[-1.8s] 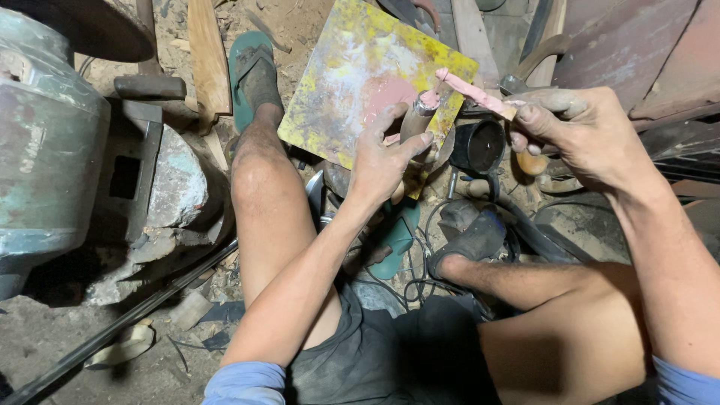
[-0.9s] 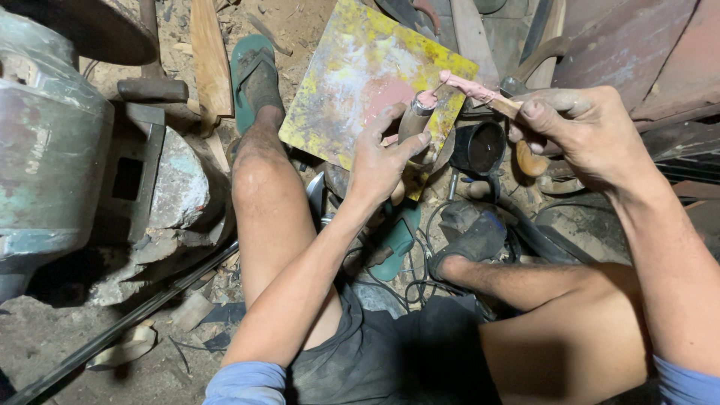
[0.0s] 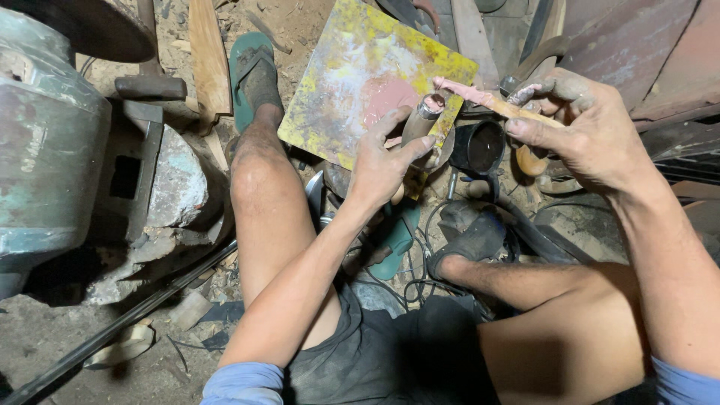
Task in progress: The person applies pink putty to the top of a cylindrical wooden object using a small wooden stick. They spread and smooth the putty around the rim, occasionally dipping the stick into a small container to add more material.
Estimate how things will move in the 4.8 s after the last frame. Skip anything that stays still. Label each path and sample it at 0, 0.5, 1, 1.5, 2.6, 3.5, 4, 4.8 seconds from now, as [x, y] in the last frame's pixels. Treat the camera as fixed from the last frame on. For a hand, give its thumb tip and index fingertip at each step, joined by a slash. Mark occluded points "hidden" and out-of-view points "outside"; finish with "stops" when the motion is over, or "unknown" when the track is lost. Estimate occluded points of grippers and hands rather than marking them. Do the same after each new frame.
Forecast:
wooden handle with metal ferrule: [419, 128] [416, 127] [414, 127] [414, 132] [410, 124] [383, 110] [359, 105] [357, 101]
putty-coated wooden stick: [498, 105] [502, 104] [505, 101] [508, 102] [507, 102] [455, 114] [425, 140] hidden
left hand: [430, 141]/[412, 109] [429, 142]/[412, 109] [427, 141]/[409, 107] [428, 146]/[416, 111] [424, 137]/[407, 112] [395, 119]/[385, 100] [372, 114]/[359, 99] [364, 106]/[362, 85]
right hand: [512, 132]/[515, 107] [516, 128]/[520, 108] [517, 123]/[523, 104] [520, 124]/[525, 106] [521, 122]/[524, 105] [470, 125]/[473, 118] [432, 149]/[443, 144] [406, 136]/[415, 113]

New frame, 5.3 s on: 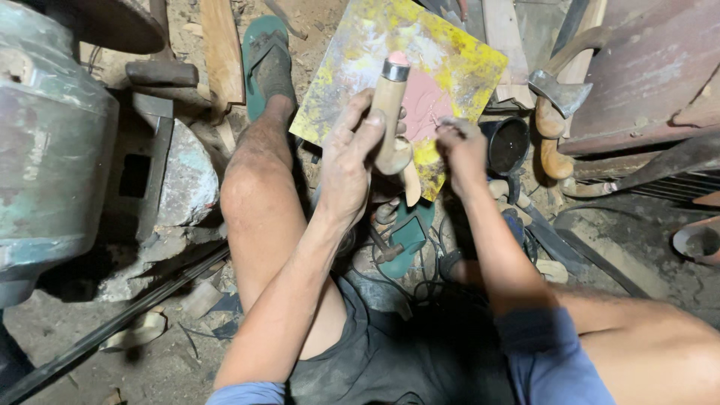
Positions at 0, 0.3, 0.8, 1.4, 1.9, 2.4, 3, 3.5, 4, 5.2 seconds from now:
wooden handle with metal ferrule: [388, 109] [395, 122] [398, 134] [393, 138] [400, 140] [392, 136] [399, 145] [384, 138] [398, 135] [397, 140]
left hand: [376, 119]/[385, 91] [404, 136]/[393, 93] [408, 148]/[397, 103] [401, 147]/[388, 117] [411, 148]/[394, 121] [403, 141]/[384, 122] [415, 155]/[396, 121] [406, 144]/[383, 108] [407, 138]/[395, 102] [402, 157]/[394, 122]
right hand: [441, 128]/[443, 116] [496, 138]/[475, 100] [460, 148]/[432, 100] [390, 173]/[408, 130] [411, 160]/[425, 110] [389, 175]/[408, 127] [397, 173]/[423, 119] [467, 136]/[473, 117] [441, 162]/[440, 136] [414, 160]/[421, 114]

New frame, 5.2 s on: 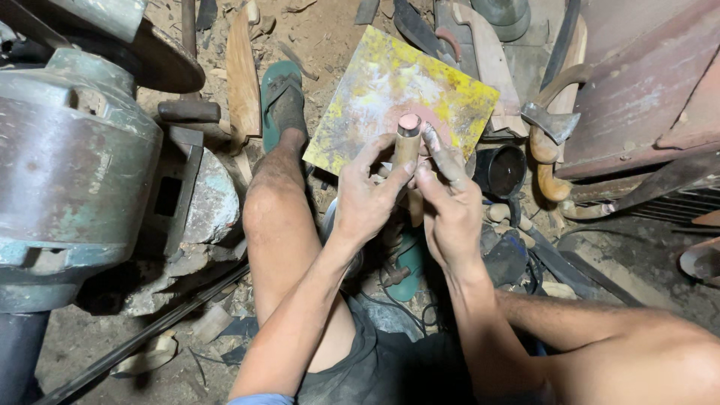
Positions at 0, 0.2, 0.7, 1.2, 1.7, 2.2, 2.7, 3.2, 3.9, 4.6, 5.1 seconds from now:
right hand: [421, 170]/[425, 133] [402, 181]/[415, 150] [418, 170]/[435, 123] [420, 175]/[431, 136] [397, 181]/[403, 143] [428, 176]/[434, 130] [403, 181]/[427, 136] [397, 186]/[418, 147] [393, 187]/[416, 151] [429, 176]/[448, 125] [418, 181]/[438, 136]

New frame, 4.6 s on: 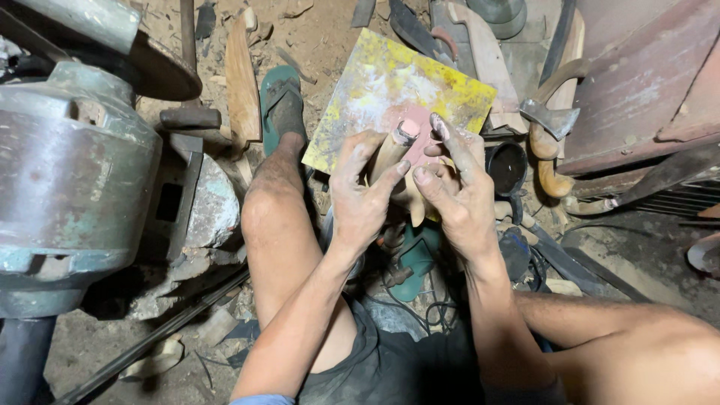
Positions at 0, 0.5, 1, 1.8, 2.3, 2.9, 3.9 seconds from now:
left hand: [404, 167]/[388, 140] [402, 169]/[389, 146] [386, 160]/[391, 132] [394, 161]/[389, 142] [402, 164]/[395, 141] [392, 162]/[377, 138] [402, 171]/[394, 147]
right hand: [418, 176]/[435, 125] [406, 181]/[424, 136] [420, 180]/[427, 133] [391, 189]/[404, 152] [395, 187]/[414, 136] [390, 188]/[435, 130] [398, 186]/[421, 134]

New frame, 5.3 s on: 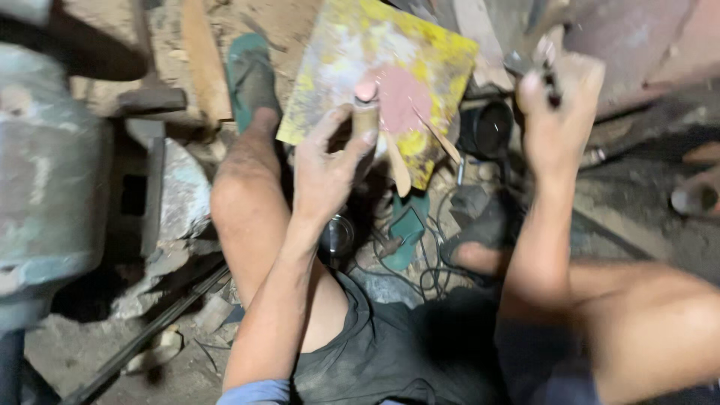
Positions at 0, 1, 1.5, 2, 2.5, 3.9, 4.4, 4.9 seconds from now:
wooden handle with metal ferrule: [363, 124] [398, 126] [403, 131] [407, 151] [410, 158] [403, 166] [409, 170] [399, 167]
left hand: [370, 137]/[363, 112] [401, 136]/[391, 113] [406, 138]/[392, 111] [410, 164]/[398, 130] [413, 170]/[405, 136] [403, 173]/[404, 140] [408, 180]/[409, 146] [399, 176]/[403, 141]
right hand: [529, 88]/[544, 67] [487, 135]/[487, 134] [550, 152]/[526, 98] [453, 200]/[424, 165] [452, 198]/[430, 159] [469, 205]/[446, 160] [455, 218]/[438, 148] [467, 214]/[454, 136]

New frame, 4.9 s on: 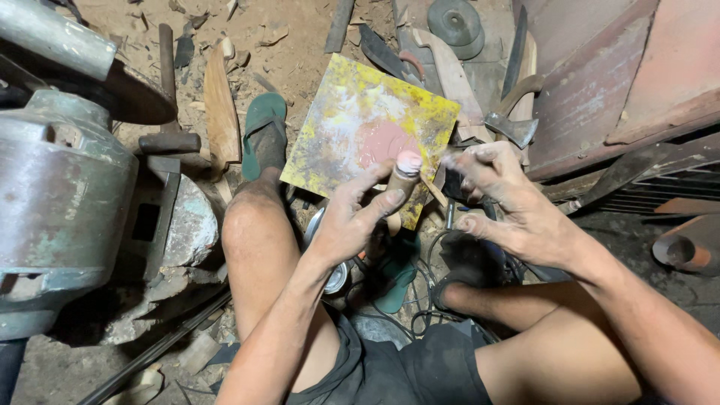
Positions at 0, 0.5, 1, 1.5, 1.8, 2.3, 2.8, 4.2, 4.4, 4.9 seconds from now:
wooden handle with metal ferrule: [399, 188] [404, 191] [406, 193] [414, 199] [410, 196] [402, 190] [394, 192] [389, 193] stops
left hand: [399, 195]/[403, 167] [402, 199]/[406, 173] [405, 199]/[411, 174] [410, 207]/[418, 184] [408, 204]/[417, 182] [400, 192]/[395, 172] [404, 204]/[403, 170] [387, 197]/[393, 168] [391, 193]/[394, 171] [376, 185]/[392, 178]
right hand: [458, 227]/[447, 158] [448, 242]/[432, 165] [447, 234]/[431, 170] [454, 232]/[434, 170] [455, 239]/[442, 171] [454, 230]/[440, 178] [451, 222]/[434, 168] [446, 238]/[429, 167] [444, 242]/[430, 168] [471, 217]/[432, 180]

